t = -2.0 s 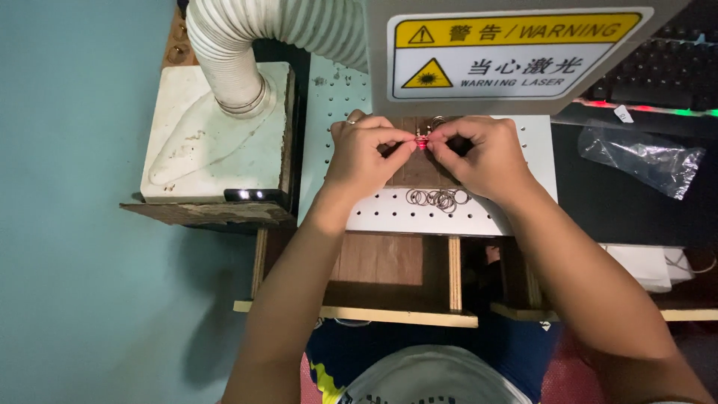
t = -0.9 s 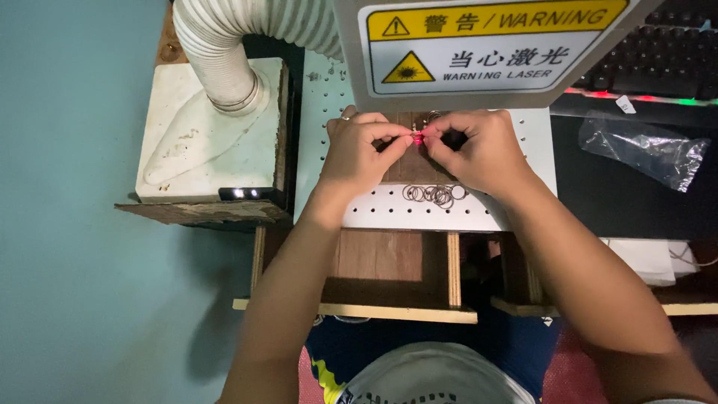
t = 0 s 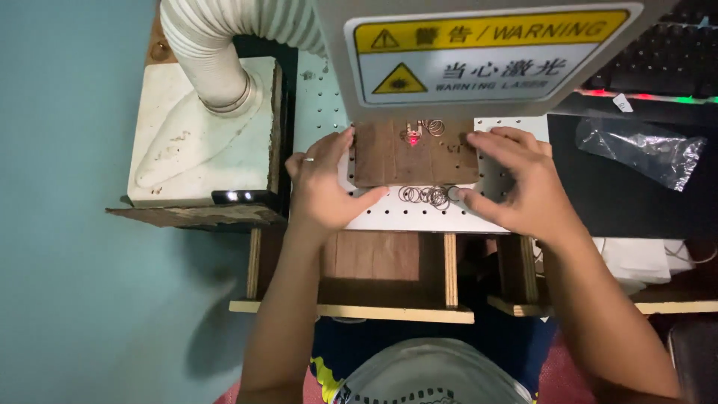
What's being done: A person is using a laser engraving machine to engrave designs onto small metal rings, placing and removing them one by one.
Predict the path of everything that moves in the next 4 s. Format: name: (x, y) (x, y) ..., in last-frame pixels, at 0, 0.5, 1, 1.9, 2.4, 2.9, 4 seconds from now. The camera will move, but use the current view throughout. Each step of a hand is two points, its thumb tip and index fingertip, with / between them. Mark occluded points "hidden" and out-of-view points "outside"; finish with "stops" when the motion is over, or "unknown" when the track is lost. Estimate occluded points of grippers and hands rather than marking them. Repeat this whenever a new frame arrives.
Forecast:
small metal ring: (413, 135) (414, 135) (416, 135) (416, 133) (415, 133) (415, 134) (445, 203)
left hand: (387, 190)/(349, 131) (384, 186)/(357, 133) (384, 183)/(356, 126) (382, 184)/(355, 128) (382, 185)/(352, 125) (381, 186)/(352, 126) (417, 226)/(400, 199)
right hand: (460, 197)/(469, 140) (463, 190)/(470, 149) (461, 192)/(472, 150) (461, 193)/(471, 151) (460, 195)/(471, 151) (461, 195)/(473, 147) (441, 207)/(440, 201)

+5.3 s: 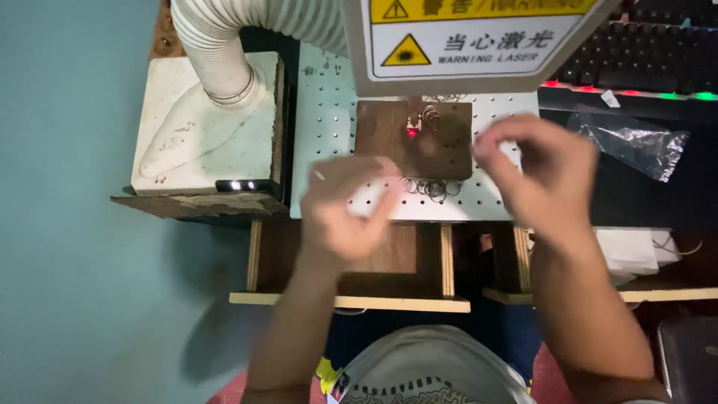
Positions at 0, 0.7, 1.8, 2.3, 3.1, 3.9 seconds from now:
small metal ring: (478, 144) (449, 187) (498, 166) (502, 170) (427, 199) (428, 168)
left hand: (399, 181)/(392, 173) (382, 180)/(374, 148) (373, 179)/(372, 152) (379, 184)/(374, 156) (430, 211)/(426, 192) (421, 170)/(425, 162)
right hand: (477, 142)/(478, 147) (458, 196)/(455, 191) (503, 171)/(501, 159) (506, 169)/(507, 163) (434, 193)/(446, 186) (430, 172)/(430, 170)

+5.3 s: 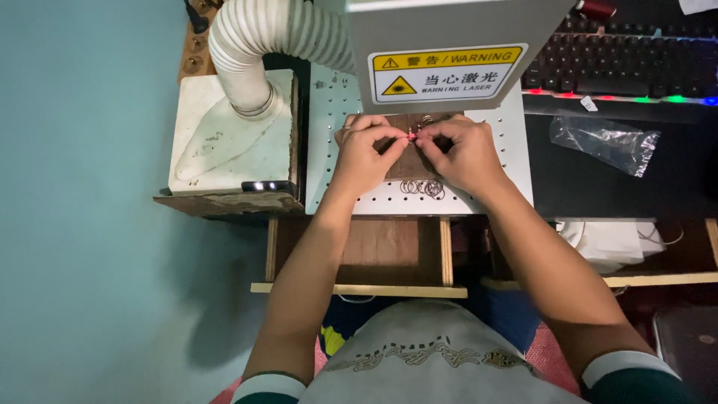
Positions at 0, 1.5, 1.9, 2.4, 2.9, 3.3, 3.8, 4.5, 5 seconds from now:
left hand: (404, 141)/(405, 138) (391, 186)/(358, 131) stops
right hand: (423, 140)/(421, 137) (451, 179)/(457, 145) (450, 177)/(456, 142) (451, 177)/(456, 142) (452, 178)/(456, 143) (451, 177)/(456, 143) (451, 178)/(455, 143) (452, 180)/(458, 143) (458, 178)/(467, 133)

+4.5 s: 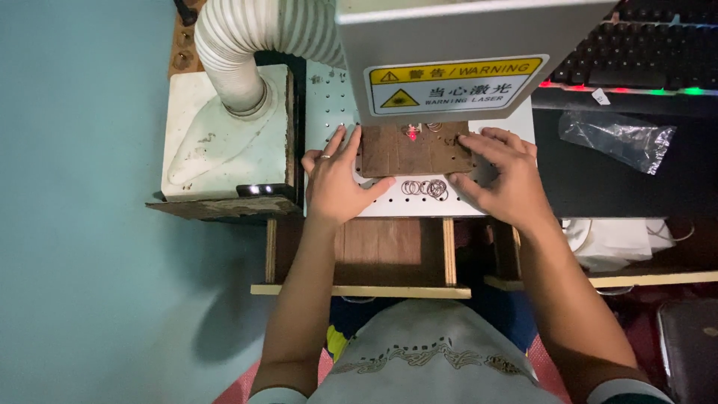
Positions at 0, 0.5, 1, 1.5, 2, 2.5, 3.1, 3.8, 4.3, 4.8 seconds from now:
small metal ring: (407, 187) (407, 187) (407, 187) (407, 186) (401, 181) (401, 182) (399, 180) (400, 182) (411, 167) (414, 129)
left hand: (392, 182)/(356, 128) (389, 184)/(355, 130) (378, 174)/(353, 130) (414, 197)/(409, 193) (407, 189)/(404, 186) (403, 189)/(403, 186) (406, 185)/(401, 186) (396, 189)/(395, 188) (399, 169)/(402, 167) (405, 135)/(407, 127)
right hand: (456, 180)/(462, 141) (462, 178)/(472, 131) (417, 140)/(418, 121) (444, 97)/(442, 93) (446, 128)/(443, 125) (448, 129)/(445, 128) (445, 128)/(445, 128) (425, 161)/(430, 157) (414, 173)/(416, 173) (425, 138)/(429, 134)

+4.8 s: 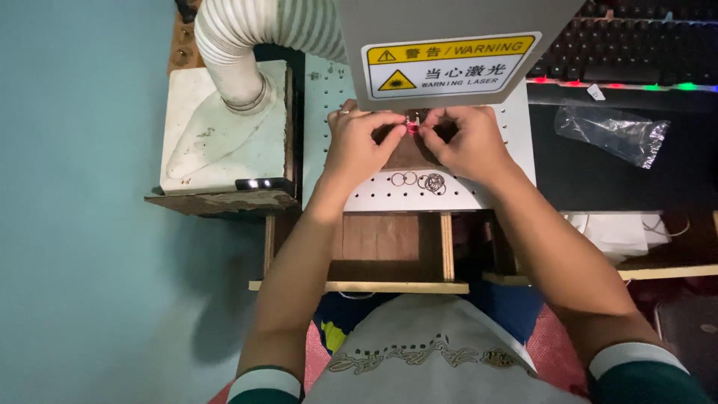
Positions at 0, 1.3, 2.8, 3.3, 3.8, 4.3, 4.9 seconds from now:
left hand: (403, 130)/(405, 122) (404, 131)/(408, 126) (389, 177)/(356, 119) (386, 176)/(353, 120) (383, 176)/(354, 119) (385, 175)/(354, 117) (390, 177)/(348, 117)
right hand: (423, 133)/(427, 129) (423, 136)/(421, 133) (452, 174)/(461, 127) (453, 172)/(459, 128) (452, 172)/(460, 130) (452, 174)/(461, 130) (454, 170)/(465, 127)

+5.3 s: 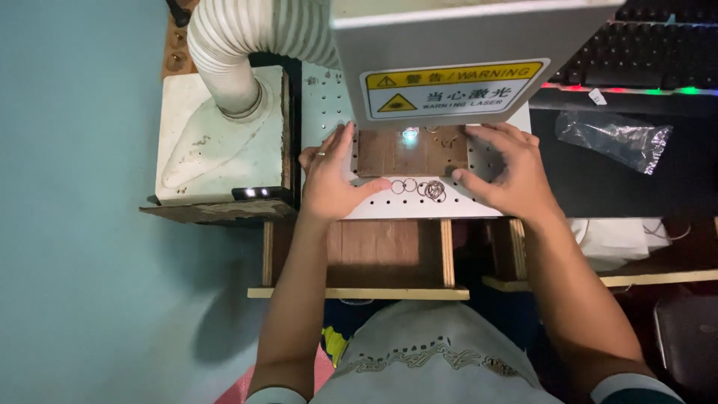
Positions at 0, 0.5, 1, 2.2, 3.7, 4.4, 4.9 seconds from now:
small metal ring: (411, 131) (410, 131) (411, 131) (468, 297) (404, 182) (423, 174) (414, 159)
left hand: (390, 186)/(346, 120) (390, 187)/(348, 125) (380, 171)/(365, 158) (447, 290)/(455, 282) (402, 186)/(390, 174) (416, 185)/(423, 171) (409, 160)/(409, 154)
right hand: (458, 177)/(469, 132) (470, 132)/(472, 112) (420, 141)/(416, 138) (478, 293)/(543, 272) (409, 188)/(406, 184) (420, 177)/(419, 170) (419, 162)/(417, 164)

